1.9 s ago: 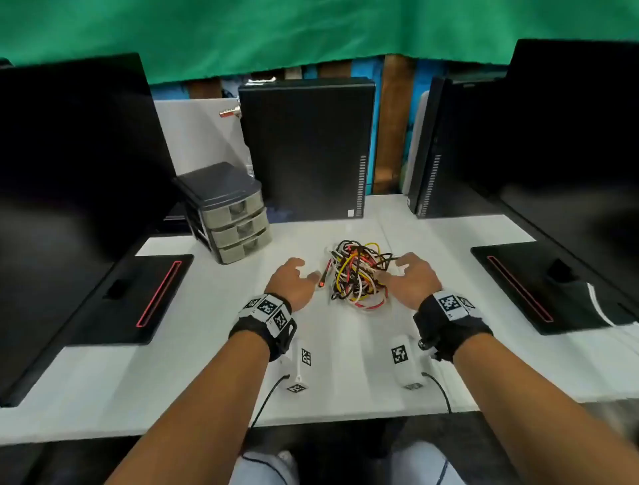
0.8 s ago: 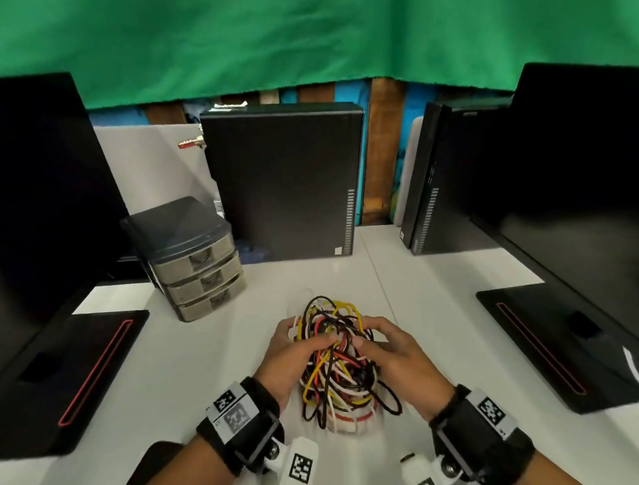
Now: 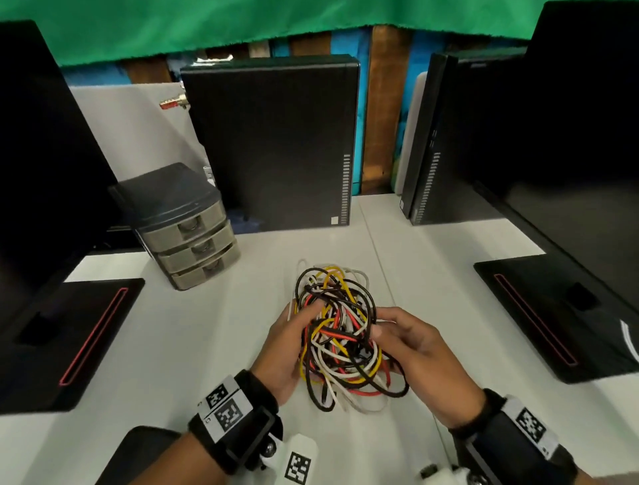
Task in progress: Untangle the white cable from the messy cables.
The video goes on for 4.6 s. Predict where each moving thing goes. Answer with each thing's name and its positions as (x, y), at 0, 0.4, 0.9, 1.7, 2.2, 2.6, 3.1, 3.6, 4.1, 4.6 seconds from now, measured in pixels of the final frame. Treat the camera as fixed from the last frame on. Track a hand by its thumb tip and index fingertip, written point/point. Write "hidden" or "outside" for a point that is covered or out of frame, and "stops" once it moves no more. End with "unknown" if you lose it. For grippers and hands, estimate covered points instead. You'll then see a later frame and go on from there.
tangled bundle of multicolored cables: (341, 335) (334, 316) (339, 298) (340, 291) (355, 304) (344, 294) (358, 305) (356, 305) (346, 286) (360, 301)
white USB cable: hidden hidden hidden (396, 290) (410, 301) (432, 266) (425, 286) (427, 317) (420, 301) (423, 317)
left hand: (324, 303)/(329, 297) (309, 297)/(345, 301) (310, 288)/(339, 288) (320, 283)/(336, 284) (331, 295)/(348, 301) (322, 293)/(339, 289) (329, 280)/(355, 290) (351, 300)/(359, 292) (342, 300)/(346, 276) (364, 315)/(357, 284)
right hand: (374, 331)/(361, 320) (405, 361)/(388, 302) (391, 322)/(384, 302) (414, 298)/(411, 299) (415, 301)/(408, 307) (451, 269)/(436, 272) (441, 291)/(423, 286) (414, 309)/(406, 313) (422, 301)/(412, 298) (411, 314)/(400, 319)

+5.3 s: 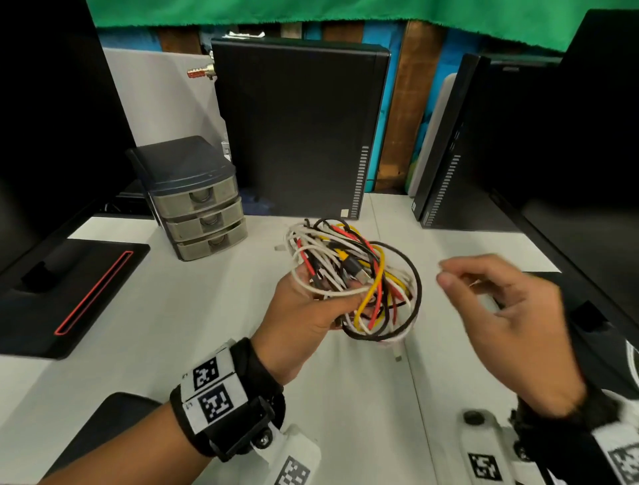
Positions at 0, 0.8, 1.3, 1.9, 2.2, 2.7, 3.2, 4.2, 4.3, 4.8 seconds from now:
tangled bundle of multicolored cables: (354, 279) (362, 318) (374, 305) (411, 320) (412, 324) (395, 325) (421, 310) (379, 305) (365, 307) (394, 335)
white USB cable: (404, 310) (435, 297) (427, 299) (450, 313) (463, 331) (446, 327) (497, 381) (461, 329) (443, 296) (404, 287)
left hand: (373, 295)/(366, 263) (369, 339)/(368, 311) (353, 272)/(343, 288) (397, 318)/(391, 308) (391, 349)/(392, 323) (381, 320)/(383, 317) (388, 328)/(407, 276) (365, 269)/(363, 280) (350, 262)/(354, 279) (402, 290)/(400, 299)
right hand: (442, 276)/(438, 272) (435, 293)/(418, 283) (425, 295)/(417, 303) (438, 310)/(442, 316) (440, 324)/(443, 326) (416, 320)/(422, 332) (423, 322)/(419, 318) (433, 310)/(431, 319) (423, 343)/(427, 353) (401, 315)/(407, 329)

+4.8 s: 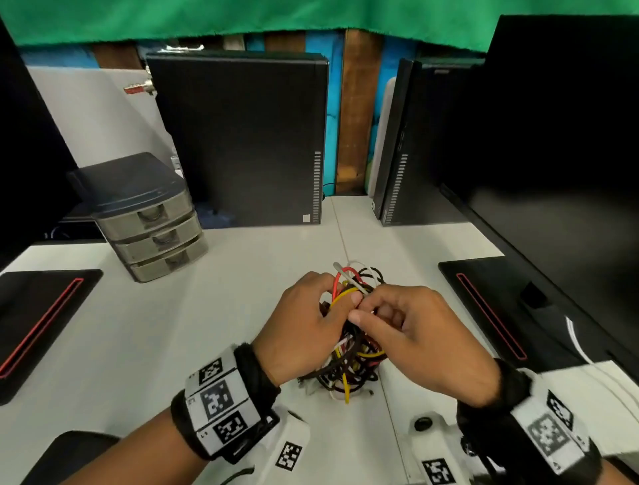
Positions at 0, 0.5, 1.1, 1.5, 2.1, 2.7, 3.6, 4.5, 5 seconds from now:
tangled bundle of multicolored cables: (349, 335) (329, 322) (289, 291) (336, 303) (345, 318) (263, 252) (316, 298) (329, 294) (331, 295)
white USB cable: (354, 287) (364, 302) (398, 302) (353, 298) (385, 323) (339, 327) (373, 301) (400, 267) (439, 265)
left hand: (355, 290)/(354, 299) (344, 287)/(329, 302) (278, 242)/(279, 254) (340, 281)/(330, 295) (339, 280)/(338, 292) (261, 256)/(260, 237) (285, 255)/(309, 254) (297, 249)/(315, 246) (301, 255)/(310, 252)
right hand: (353, 315)/(361, 328) (372, 300)/(362, 319) (433, 270)/(420, 297) (325, 349)/(338, 321) (365, 297)/(356, 306) (436, 273)/(462, 250) (389, 273)/(387, 276) (412, 271)/(408, 268) (448, 256)/(445, 258)

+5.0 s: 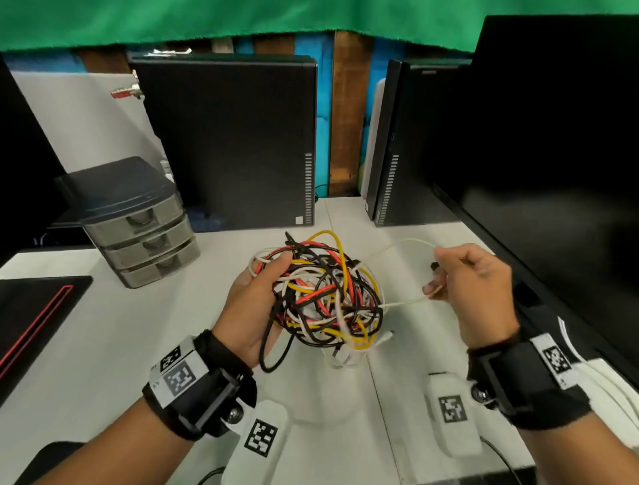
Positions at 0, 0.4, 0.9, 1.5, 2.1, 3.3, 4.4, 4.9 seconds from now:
tangled bundle of multicolored cables: (321, 297) (322, 315) (309, 310) (310, 315) (296, 296) (334, 335) (354, 363) (346, 375)
white USB cable: (429, 265) (374, 304) (420, 281) (373, 302) (365, 304) (328, 311) (374, 272) (362, 345)
left hand: (291, 257)/(301, 254) (295, 264)/(304, 262) (284, 261)/(295, 260) (287, 263)/(299, 263) (266, 258)/(291, 258) (324, 268)/(340, 282) (348, 307)/(356, 304) (365, 318)/(372, 321)
right hand: (438, 256)/(434, 257) (370, 296)/(364, 250) (414, 260)/(420, 277) (361, 295)/(358, 302) (369, 312)/(360, 318) (336, 323)/(313, 305) (389, 270)/(368, 255) (353, 350)/(354, 356)

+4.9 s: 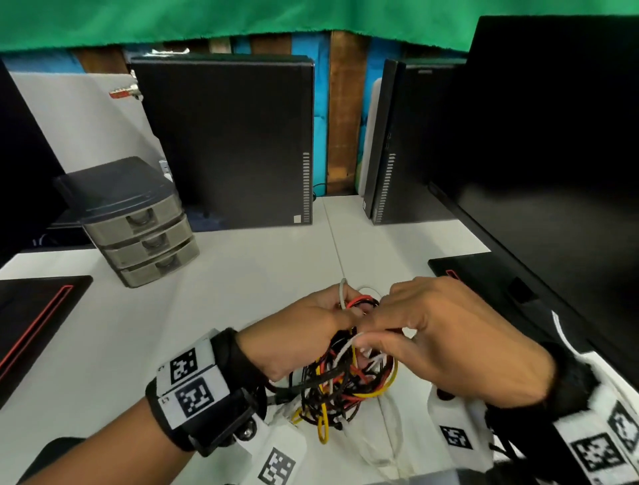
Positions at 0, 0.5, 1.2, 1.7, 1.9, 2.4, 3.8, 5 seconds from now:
tangled bundle of multicolored cables: (344, 368) (325, 344) (339, 336) (344, 354) (358, 348) (315, 283) (321, 330) (336, 343)
white USB cable: (359, 337) (346, 300) (377, 268) (363, 279) (389, 245) (388, 234) (371, 252) (353, 279)
left hand: (363, 313)/(369, 315) (336, 293)/(349, 295) (346, 281)/(361, 287) (355, 302)/(369, 307) (368, 287)/(383, 289) (309, 240)/(323, 233) (310, 266)/(323, 262) (333, 282)/(353, 292)
right hand: (351, 342)/(352, 348) (369, 295)/(339, 263) (383, 268)/(363, 252) (382, 272)/(362, 262) (406, 242)/(395, 232) (405, 244)/(398, 236) (352, 278)/(356, 293) (359, 274)/(363, 279)

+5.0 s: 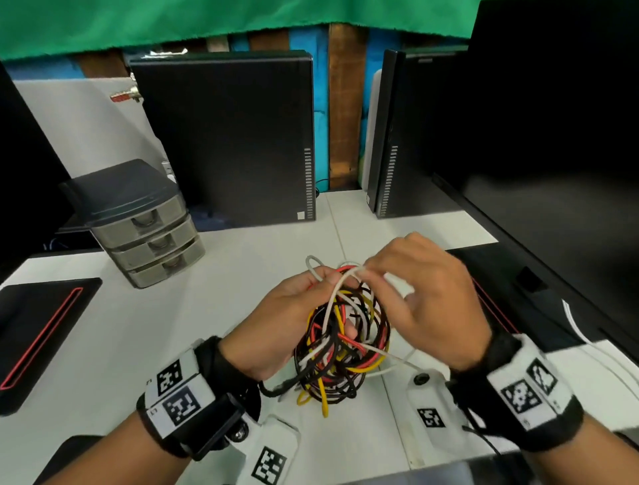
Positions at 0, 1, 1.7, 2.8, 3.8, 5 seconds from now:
tangled bundle of multicolored cables: (341, 337) (249, 279) (249, 275) (199, 229) (213, 235) (227, 237)
white USB cable: (357, 272) (244, 204) (182, 135) (274, 215) (246, 313) (293, 281)
left hand: (337, 276)/(357, 286) (231, 217)/(249, 223) (235, 231)/(253, 226) (166, 184)/(183, 176) (167, 199)/(166, 191) (193, 185)/(202, 182)
right hand: (363, 267)/(367, 272) (249, 206)/(249, 204) (186, 138)/(208, 165) (279, 209)/(270, 216) (227, 202)/(235, 222) (243, 191)/(260, 190)

